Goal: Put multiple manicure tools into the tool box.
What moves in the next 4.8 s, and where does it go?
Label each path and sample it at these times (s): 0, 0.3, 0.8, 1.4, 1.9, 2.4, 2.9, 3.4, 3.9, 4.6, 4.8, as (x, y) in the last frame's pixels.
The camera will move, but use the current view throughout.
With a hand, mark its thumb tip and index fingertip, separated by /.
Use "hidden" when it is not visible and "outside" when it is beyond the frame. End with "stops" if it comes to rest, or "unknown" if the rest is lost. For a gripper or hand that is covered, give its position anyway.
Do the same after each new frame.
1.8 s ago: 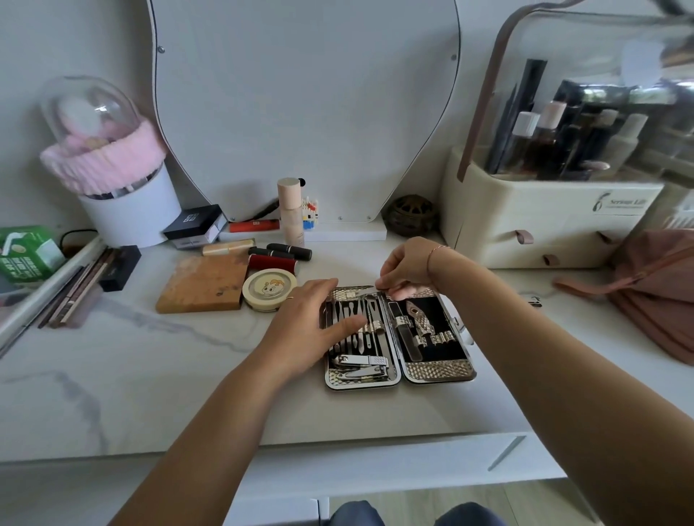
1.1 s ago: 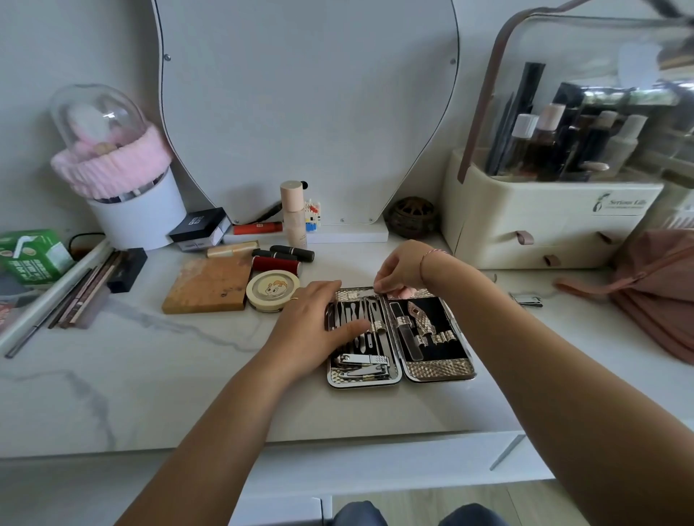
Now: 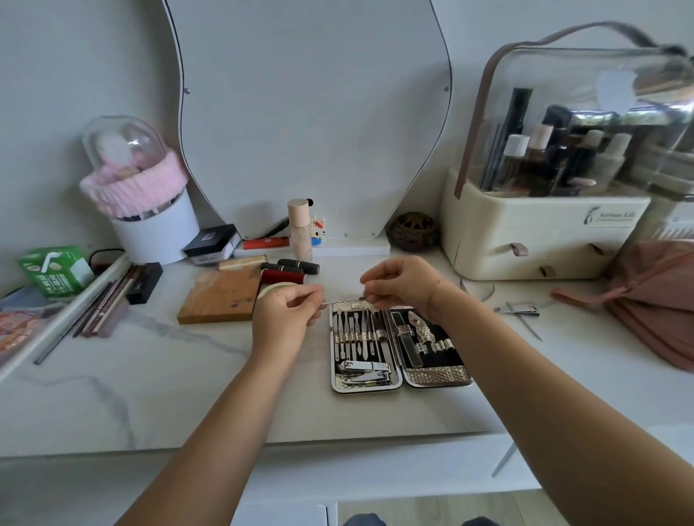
small flat steel tweezers: (345, 302) (331, 307) (335, 305) (334, 303) (341, 306) (341, 305) (344, 304) (336, 302) (337, 303) stops
left hand: (316, 292)/(320, 286) (307, 295)/(314, 294) (314, 292)/(320, 290) (311, 286)/(317, 290) (330, 303)/(328, 295) (332, 304)/(335, 297) (334, 304)/(337, 298) (315, 299)/(319, 284) (328, 307)/(320, 287) (325, 308)/(328, 292) (328, 307)/(329, 287)
right hand: (367, 290)/(363, 284) (385, 286)/(379, 285) (385, 284)/(378, 284) (384, 284)/(378, 284) (387, 284)/(379, 283) (387, 283)/(378, 283) (386, 284)/(379, 283) (387, 283)/(379, 284) (360, 301)/(351, 298) (362, 282)/(349, 298) (371, 271)/(355, 290)

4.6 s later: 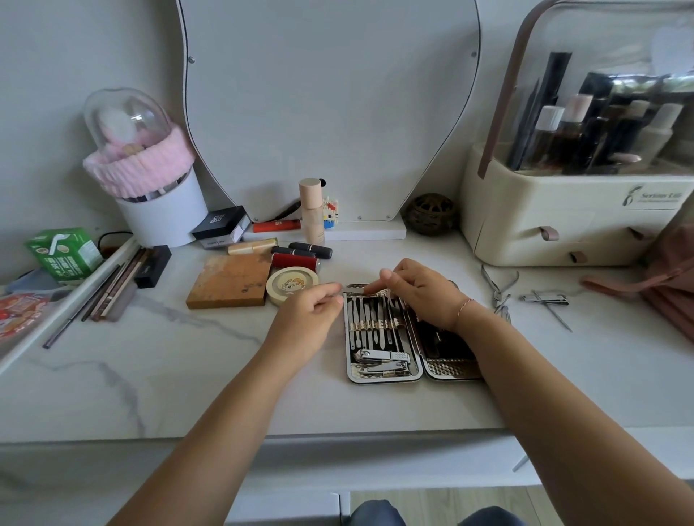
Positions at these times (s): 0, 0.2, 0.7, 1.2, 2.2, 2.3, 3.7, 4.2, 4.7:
thin steel manicure pick: hidden hidden hidden hidden hidden hidden (491, 286) (453, 286) (461, 311)
left hand: (339, 294)/(343, 278) (343, 294)/(343, 272) (342, 296)/(340, 276) (351, 299)/(336, 256) (368, 303)/(355, 268) (369, 304)/(355, 270) (367, 303)/(360, 283) stops
right hand: (379, 267)/(364, 284) (389, 256)/(371, 275) (392, 254)/(374, 277) (392, 254)/(376, 276) (392, 250)/(376, 270) (423, 237)/(408, 244) (489, 302)/(486, 298) (450, 291)/(457, 298) (452, 300)/(459, 306)

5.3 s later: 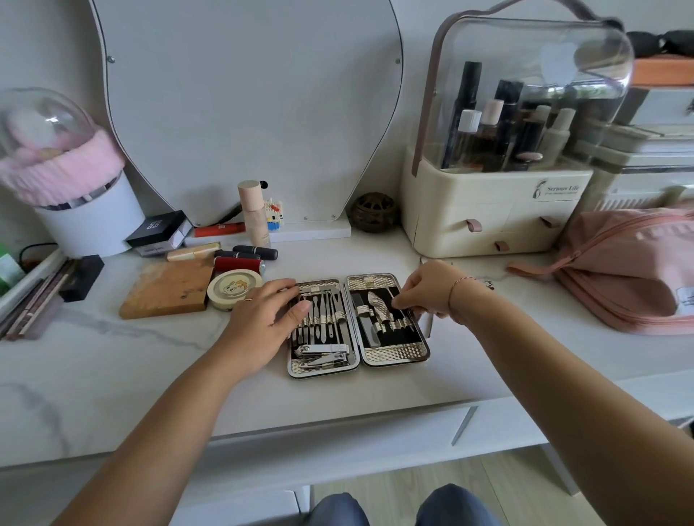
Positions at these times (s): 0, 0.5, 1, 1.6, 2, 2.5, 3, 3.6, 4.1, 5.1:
thin steel manicure pick: (399, 307) (402, 313) (404, 318) (406, 322) stops
slim steel cuticle pusher: hidden hidden hidden hidden (431, 320) (451, 315) (449, 292) (406, 302) (406, 309) (415, 326)
right hand: (394, 303)/(403, 309) (402, 298)/(383, 296) (407, 308)/(391, 300) (405, 309)/(393, 297) (451, 291)/(442, 285) (445, 309)/(456, 320) (446, 284)/(456, 301) (399, 284)/(389, 270) (395, 291)/(386, 277) (460, 318)/(469, 321)

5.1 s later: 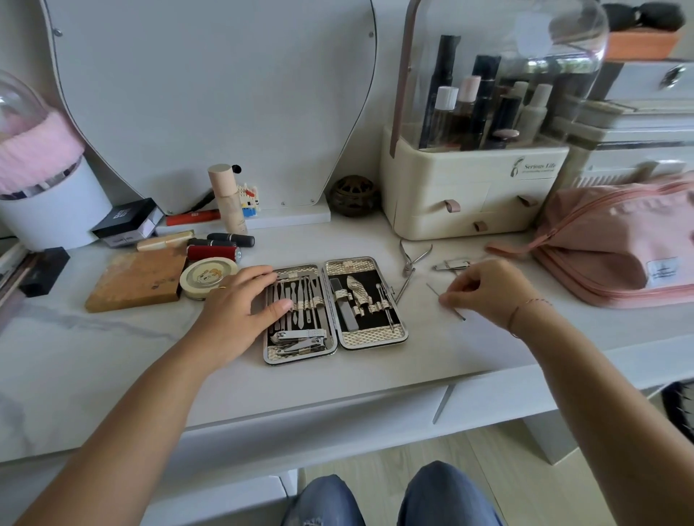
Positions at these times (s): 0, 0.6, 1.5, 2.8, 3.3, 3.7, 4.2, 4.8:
long steel manicure rod: (447, 302) (432, 290) (386, 287) (389, 302) (390, 301) (392, 301) (390, 304) (395, 307)
flat-handled steel manicure tool: (402, 291) (402, 291) hidden hidden hidden hidden hidden (428, 291)
right hand: (439, 299)/(448, 301) (432, 285)/(435, 299) (374, 274)/(368, 261) (380, 288)/(367, 279) (371, 275)/(377, 282) (369, 274)/(383, 269) (375, 276)/(374, 279) (423, 286)/(426, 286)

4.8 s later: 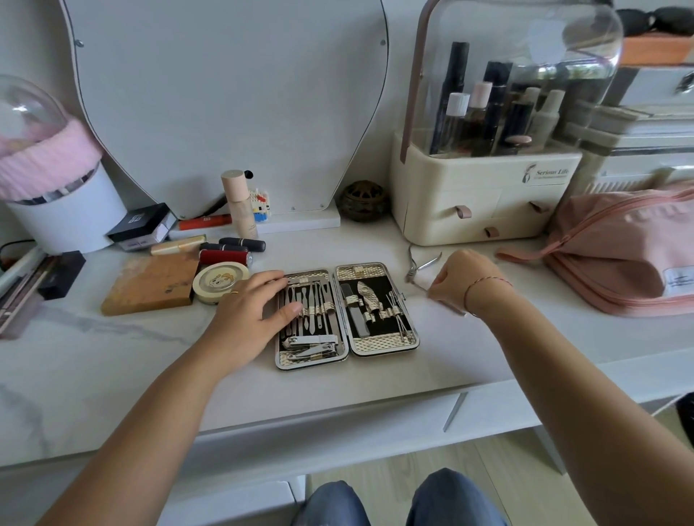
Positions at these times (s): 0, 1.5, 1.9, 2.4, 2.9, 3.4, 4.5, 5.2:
flat-handled steel manicure tool: (438, 297) (379, 278) (382, 293) (382, 302) (387, 308) (389, 311) stops
left hand: (299, 300)/(292, 271) (299, 299)/(291, 272) (302, 302)/(290, 274) (301, 303)/(290, 273) (305, 301)/(290, 273) (300, 301)/(291, 271) (360, 313)/(358, 276) (351, 313)/(352, 290)
right hand: (434, 292)/(436, 292) (381, 272)/(376, 255) (376, 278)/(373, 263) (372, 280)/(370, 269) (377, 280)/(374, 279) (375, 280)/(377, 280) (479, 286)/(487, 293) (466, 296)/(457, 297)

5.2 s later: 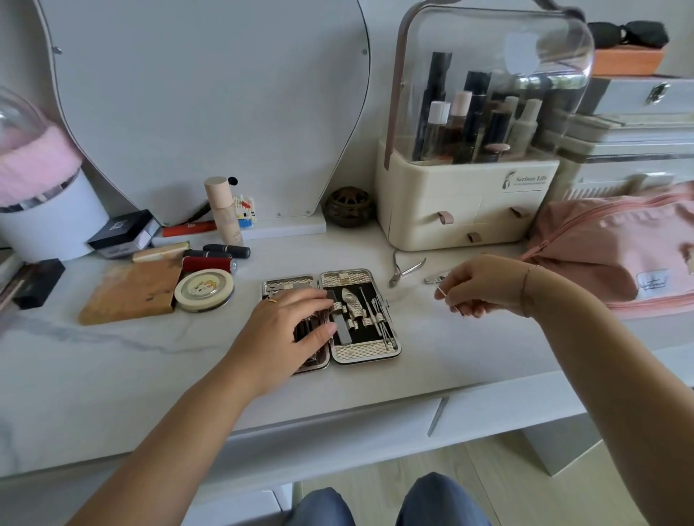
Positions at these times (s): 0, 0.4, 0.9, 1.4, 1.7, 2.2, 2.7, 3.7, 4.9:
thin steel ear pick: (447, 297) (345, 281) (341, 305) (343, 310) (345, 312) (348, 316) (349, 320) stops
silver nail clipper: (436, 279) (436, 279) (436, 279) (436, 279) (436, 279) (436, 279) (436, 279) (437, 279) (331, 248)
left hand: (333, 320)/(336, 296) (331, 318)/(340, 308) (329, 316)/(339, 309) (329, 315)/(339, 308) (329, 316)/(339, 309) (329, 315)/(337, 309) (329, 315)/(339, 310) (329, 318)/(341, 309) (331, 273)/(334, 259)
right hand: (449, 301)/(440, 302) (339, 285)/(348, 292) (335, 291)/(341, 295) (343, 301)/(357, 304) (350, 301)/(355, 304) (340, 291)/(349, 289) (340, 296)/(363, 289) (440, 279)/(440, 268) (335, 269)/(342, 261)

